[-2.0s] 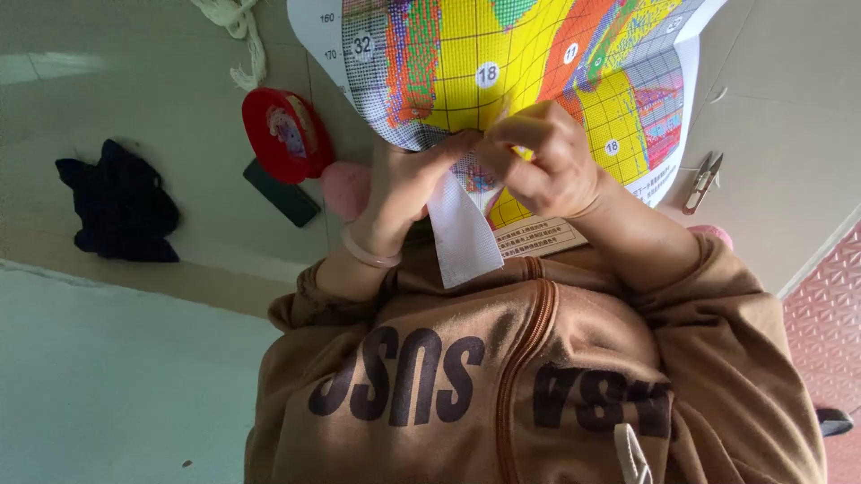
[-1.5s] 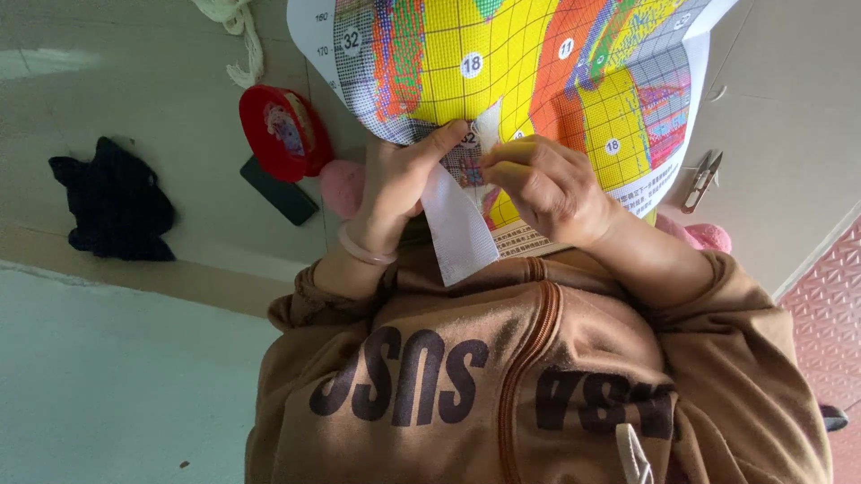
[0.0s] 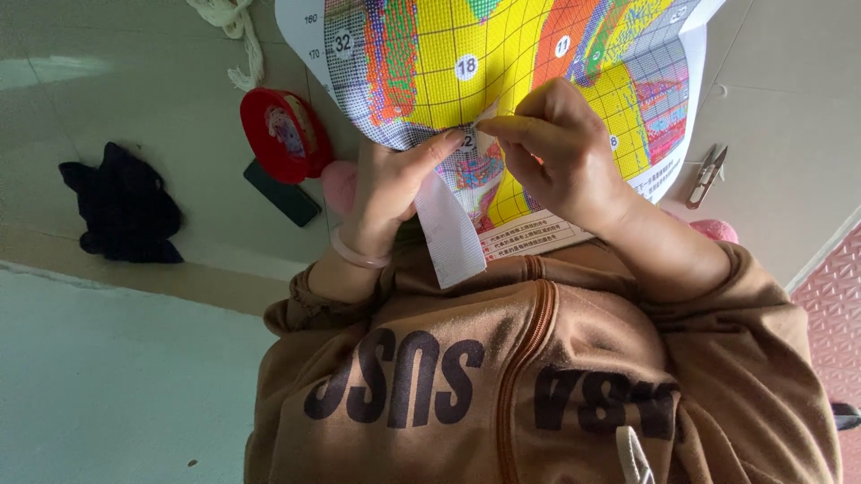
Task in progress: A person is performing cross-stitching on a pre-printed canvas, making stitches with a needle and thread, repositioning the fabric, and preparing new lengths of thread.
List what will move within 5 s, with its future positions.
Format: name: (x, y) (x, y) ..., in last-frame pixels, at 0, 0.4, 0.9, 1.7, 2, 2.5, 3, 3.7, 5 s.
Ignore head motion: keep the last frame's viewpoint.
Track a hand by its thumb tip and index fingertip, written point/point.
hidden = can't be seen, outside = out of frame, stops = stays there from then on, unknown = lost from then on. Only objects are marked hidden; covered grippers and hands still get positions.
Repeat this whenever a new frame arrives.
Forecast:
sewing needle with thread: (475, 125) (475, 126) (479, 118) (478, 120) (478, 120) hidden hidden (497, 194) (476, 125)
left hand: (460, 132)/(440, 85) (463, 133)/(448, 89) (463, 122)/(451, 79) (463, 121)/(446, 73) (463, 123)/(449, 80) (469, 120)/(458, 86) (470, 110)/(447, 76) (469, 125)/(451, 94) (465, 131)/(463, 97)
right hand: (504, 129)/(485, 125) (507, 131)/(485, 124) (498, 102)/(492, 110) (491, 99)/(485, 111) (489, 101)/(486, 112) (482, 118)/(469, 117) (475, 176)/(465, 170) (512, 203)/(502, 213) (506, 125)/(488, 122)

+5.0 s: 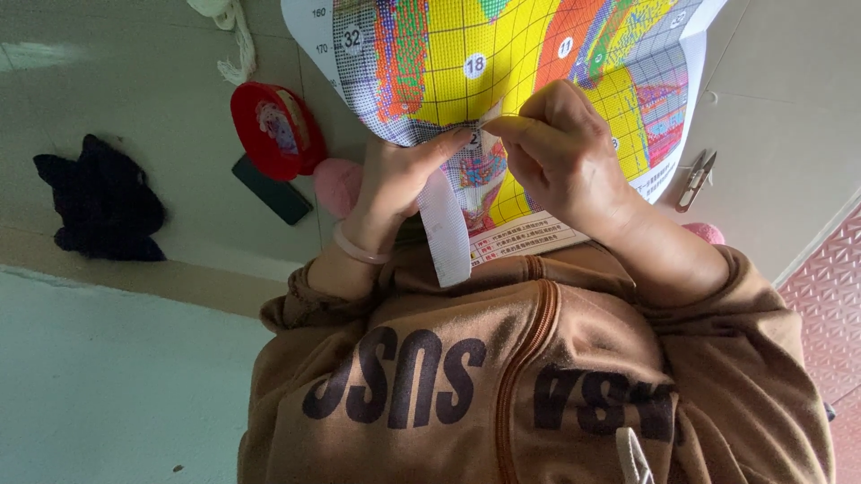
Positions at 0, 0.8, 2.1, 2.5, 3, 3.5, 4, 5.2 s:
sewing needle with thread: (479, 126) (484, 122) (480, 127) (480, 159) (481, 202) (494, 168) (476, 129) (486, 131)
left hand: (468, 132)/(466, 98) (464, 132)/(459, 122) (466, 131)/(462, 97) (486, 119)/(460, 75) (472, 125)/(450, 98) (471, 130)/(453, 93) (466, 131)/(462, 92) (469, 133)/(470, 107)
right hand: (510, 127)/(492, 123) (505, 111)/(496, 116) (488, 119)/(496, 115) (473, 144)/(470, 161) (497, 206)/(486, 218) (513, 165)/(501, 169) (505, 131)/(490, 129) (505, 120)/(496, 126)

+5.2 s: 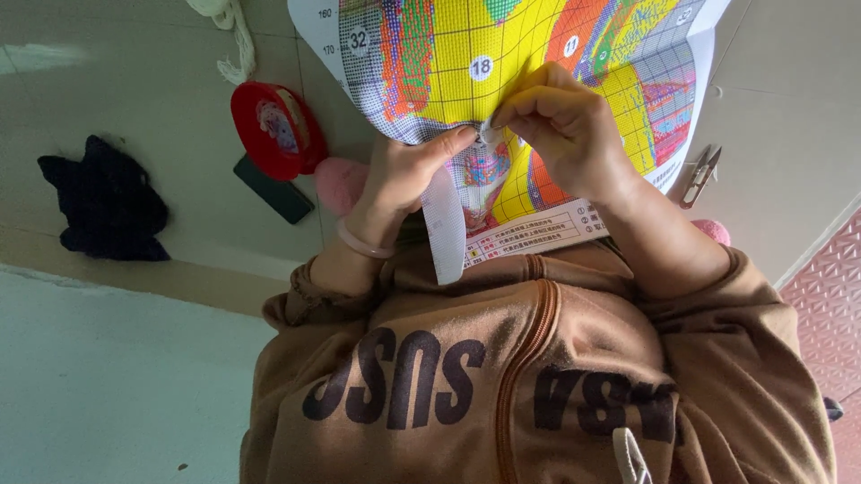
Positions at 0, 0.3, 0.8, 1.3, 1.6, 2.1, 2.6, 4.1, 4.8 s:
sewing needle with thread: (487, 130) (487, 131) (484, 134) (517, 133) (540, 132) (490, 130) (484, 129) (488, 134) (502, 154)
left hand: (470, 132)/(471, 106) (471, 133)/(469, 112) (468, 138)/(471, 117) (479, 125)/(456, 84) (472, 132)/(468, 100) (471, 133)/(461, 90) stops
right hand: (506, 119)/(497, 124) (505, 116)/(497, 124) (493, 122)/(501, 124) (498, 122)/(479, 130) (581, 121)/(588, 131) (513, 128)/(501, 128) (511, 134)/(495, 129) (495, 128)/(506, 119) (528, 156)/(513, 172)

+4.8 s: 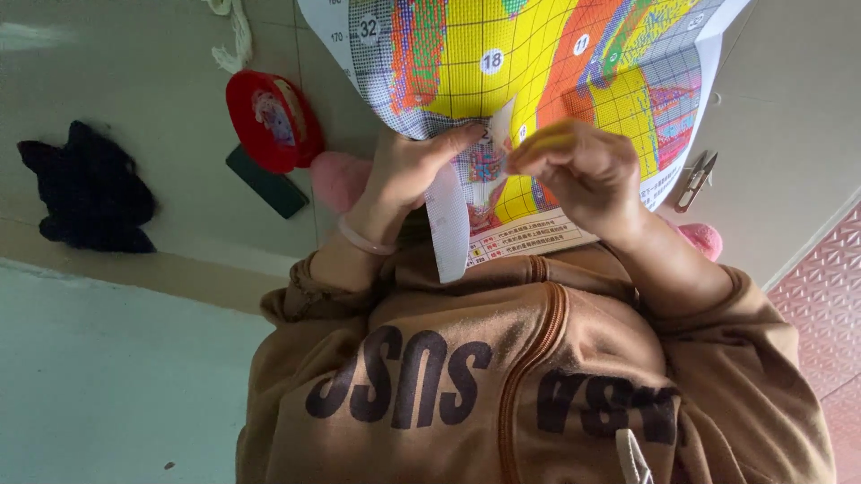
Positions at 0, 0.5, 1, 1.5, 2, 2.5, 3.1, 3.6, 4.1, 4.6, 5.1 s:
sewing needle with thread: (507, 155) (534, 171) (499, 132) (496, 131) (502, 127) (499, 131) (501, 132) (495, 134) (504, 138) (512, 142) (521, 147)
left hand: (491, 133)/(470, 89) (496, 135)/(475, 90) (484, 137)/(470, 93) (483, 138)/(472, 93) (486, 139)/(472, 93) (484, 144)/(486, 117) (483, 144)/(485, 127) (487, 144)/(483, 110) (493, 133)/(481, 88) (487, 128)/(468, 83) (483, 139)/(470, 97)
right hand: (533, 157)/(518, 173) (563, 170)/(556, 188) (534, 134)/(513, 139) (532, 138)/(510, 136) (517, 119)/(511, 124) (515, 116)/(509, 123) (513, 117)/(509, 122) (508, 123)/(521, 121) (523, 126)/(508, 143) (554, 182)/(545, 203) (544, 149)/(530, 154)

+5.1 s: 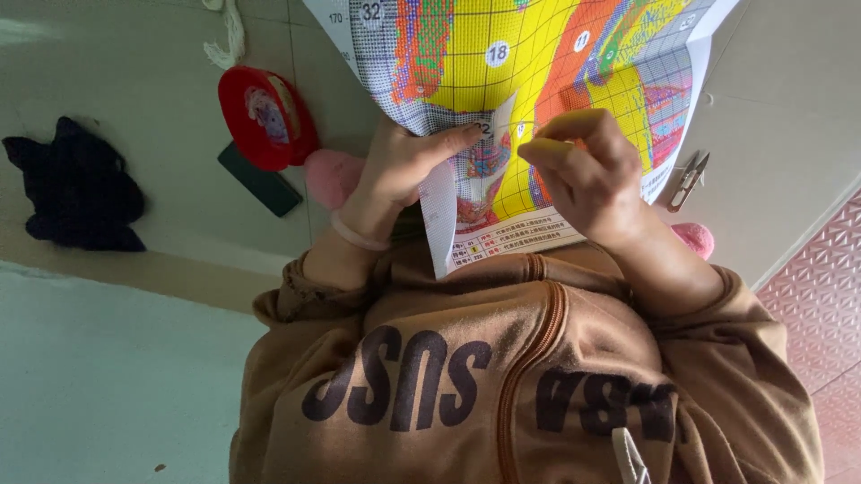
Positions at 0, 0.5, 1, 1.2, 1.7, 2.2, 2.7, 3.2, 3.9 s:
sewing needle with thread: (519, 141) (495, 128) (495, 130) (498, 127) (497, 132) (499, 133) (497, 133) (503, 148) (512, 172)
left hand: (480, 134)/(467, 92) (475, 128)/(465, 88) (489, 135)/(477, 85) (483, 134)/(471, 85) (450, 149)/(482, 134) (474, 148)/(481, 132) (479, 144)/(484, 126) (508, 121)/(488, 83) (487, 133)/(473, 95)
right hand: (541, 144)/(528, 148) (522, 130)/(506, 131) (511, 130)/(511, 129) (514, 121)/(507, 117) (514, 116)/(506, 124) (516, 119)/(506, 124) (508, 119)/(506, 124) (502, 132)/(489, 141) (535, 184)/(519, 203)

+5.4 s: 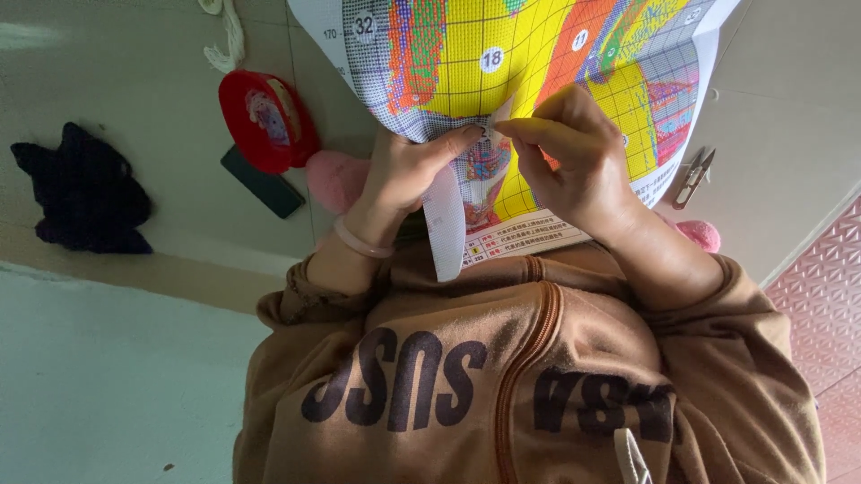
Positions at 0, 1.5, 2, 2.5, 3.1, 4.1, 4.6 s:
left hand: (480, 128)/(476, 91) (469, 147)/(477, 124) (481, 129)/(482, 93) (503, 119)/(488, 80) (474, 128)/(468, 84) (480, 127)/(472, 83) (481, 134)/(483, 102)
right hand: (517, 131)/(501, 123) (505, 119)/(502, 120) (505, 117)/(501, 125) (503, 125)/(480, 138) (520, 130)/(515, 125) (516, 113)/(504, 113) (506, 111)/(503, 115)

